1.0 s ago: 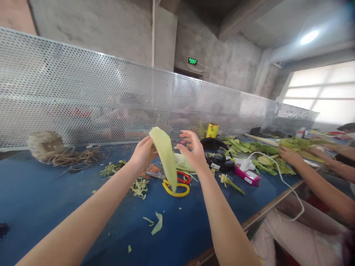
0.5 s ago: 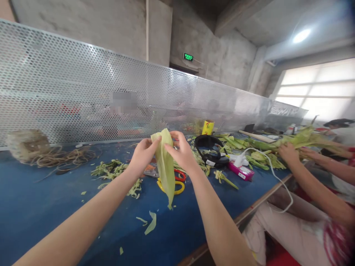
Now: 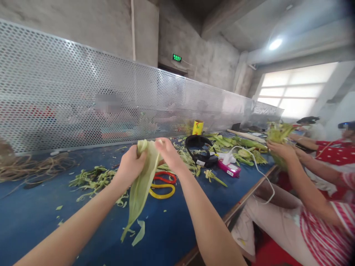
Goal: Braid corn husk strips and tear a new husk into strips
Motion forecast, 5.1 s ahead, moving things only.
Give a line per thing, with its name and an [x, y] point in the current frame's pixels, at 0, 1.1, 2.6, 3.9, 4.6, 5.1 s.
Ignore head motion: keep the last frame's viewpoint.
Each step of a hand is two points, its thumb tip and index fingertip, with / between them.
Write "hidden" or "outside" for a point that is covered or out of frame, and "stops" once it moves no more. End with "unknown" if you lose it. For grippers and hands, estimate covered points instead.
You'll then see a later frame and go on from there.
broad pale green corn husk: [142, 181] [149, 169] [173, 165] [125, 202] [124, 215] [129, 217]
left hand: [146, 150]/[145, 152] [144, 147]/[140, 145] [146, 140]/[147, 142] [100, 181]/[92, 185] [98, 183]/[98, 187] [101, 183]/[91, 197]

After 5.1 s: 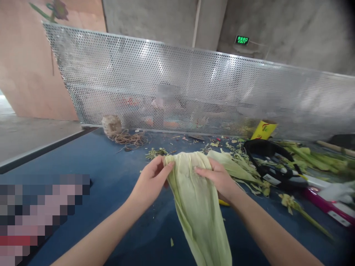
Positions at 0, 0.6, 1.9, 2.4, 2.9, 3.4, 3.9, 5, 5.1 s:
broad pale green corn husk: [197, 205] [204, 209] [199, 228] [212, 216] [204, 193] [219, 201] [222, 214] [208, 196] [207, 198]
left hand: [174, 163]/[167, 172] [181, 166]/[176, 169] [197, 173]/[190, 179] [207, 158]/[206, 164] [200, 151]/[200, 158] [207, 163]/[206, 156] [219, 166]/[208, 155] [208, 151]/[202, 153] [206, 150]/[200, 152]
right hand: [194, 169]/[191, 162] [197, 171]/[194, 163] [199, 175]/[199, 179] [211, 164]/[209, 168] [217, 155]/[214, 155] [215, 156]/[214, 155] [217, 159]/[215, 163] [218, 155]/[216, 158] [218, 154]/[216, 158]

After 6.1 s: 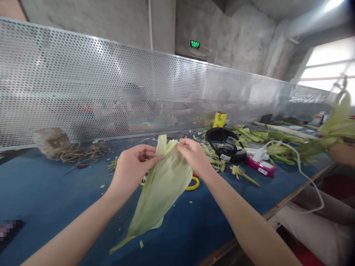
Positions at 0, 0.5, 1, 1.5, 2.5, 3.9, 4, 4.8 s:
broad pale green corn husk: [162, 186] [163, 188] [162, 187] [160, 183] [166, 170] [171, 164] [171, 163] [175, 160]
narrow corn husk strip: [161, 149] [164, 150] [159, 148] [156, 143] [168, 160] [166, 164] [167, 163] [180, 171]
left hand: [164, 157]/[158, 153] [161, 160]/[159, 159] [162, 154]/[157, 155] [159, 151]/[155, 151] [156, 159]/[159, 157] [160, 159]/[160, 161] [160, 155]/[158, 160] [164, 163]/[165, 152]
right hand: [177, 145]/[176, 148] [177, 145]/[176, 149] [177, 144]/[176, 148] [178, 143]/[179, 148] [183, 140]/[184, 143] [187, 136]/[188, 140] stops

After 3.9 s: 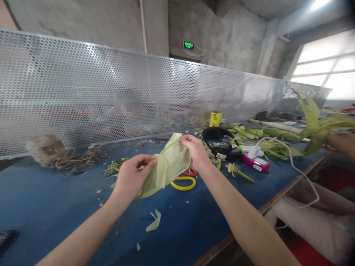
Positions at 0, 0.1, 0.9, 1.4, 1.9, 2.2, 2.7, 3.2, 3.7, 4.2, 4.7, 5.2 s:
broad pale green corn husk: [166, 166] [166, 165] [170, 161] [173, 159] [178, 155] [179, 154] [173, 154] [180, 150] [177, 156] [180, 150] [188, 154] [179, 164]
narrow corn husk strip: [161, 166] [162, 165] [174, 172] [179, 167] [185, 165] [187, 163] [184, 163] [202, 151] [183, 169] [185, 197] [158, 202] [149, 180]
left hand: [155, 161]/[156, 163] [155, 158]/[154, 163] [158, 166]/[158, 154] [157, 161]/[158, 161] [161, 166]/[161, 156] [163, 164]/[162, 166] [150, 159]/[155, 160] [164, 166]/[156, 145] [166, 166]/[174, 156] [172, 190]/[184, 190] [140, 196]/[142, 207] [139, 189]/[137, 194]
right hand: [181, 138]/[182, 141] [181, 138]/[182, 141] [182, 138]/[182, 139] [185, 137]/[186, 137] [188, 135]/[188, 135] [188, 134]/[189, 134] [188, 135]/[188, 135] [193, 129]/[192, 132] [185, 135]/[187, 138] [193, 131]/[193, 133] [195, 134]/[198, 128] [144, 188]/[137, 181]

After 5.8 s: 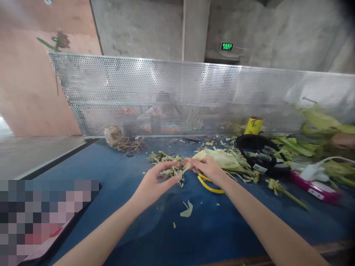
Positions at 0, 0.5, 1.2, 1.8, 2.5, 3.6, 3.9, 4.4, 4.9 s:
broad pale green corn husk: [220, 159] [220, 159] [220, 159] [220, 159] [220, 159] [220, 159] [220, 159] [220, 159] [227, 153]
narrow corn husk strip: [187, 168] [183, 177] [188, 175] [189, 175] [219, 146] [221, 144] [229, 140] [288, 131] [265, 132]
small pale corn husk scrap: [187, 210] [187, 210] [187, 210] [187, 210] [189, 210] [178, 228] [173, 232] hidden hidden
right hand: [188, 160]/[186, 169] [185, 166]/[180, 166] [189, 164]/[188, 166] [193, 159]/[194, 159] [218, 143]/[219, 144] [224, 139]/[226, 141] [233, 135]/[235, 137] [301, 130]/[296, 132] [272, 129]/[267, 131]

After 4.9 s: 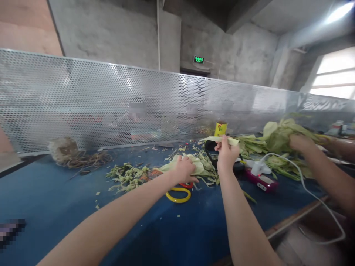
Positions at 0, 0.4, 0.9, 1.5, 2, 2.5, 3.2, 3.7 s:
broad pale green corn husk: [180, 164] [182, 154] [152, 163] [141, 202] [143, 209] [148, 213] [136, 217] [136, 216]
narrow corn husk strip: [217, 139] [184, 170] [163, 200] [148, 217] stops
left hand: [200, 179]/[195, 171] [178, 144]/[177, 143] [129, 148]/[130, 144] [106, 178]/[108, 174] [101, 179]/[98, 184] [124, 185]/[125, 185] [127, 187]/[125, 184] [131, 191]/[132, 183]
right hand: [224, 136]/[222, 138] [189, 147]/[185, 151] [162, 183]/[166, 183] [134, 169]/[139, 175] [143, 169]/[148, 178] [148, 170]/[146, 167] [140, 177]/[143, 176] [140, 176]/[145, 173]

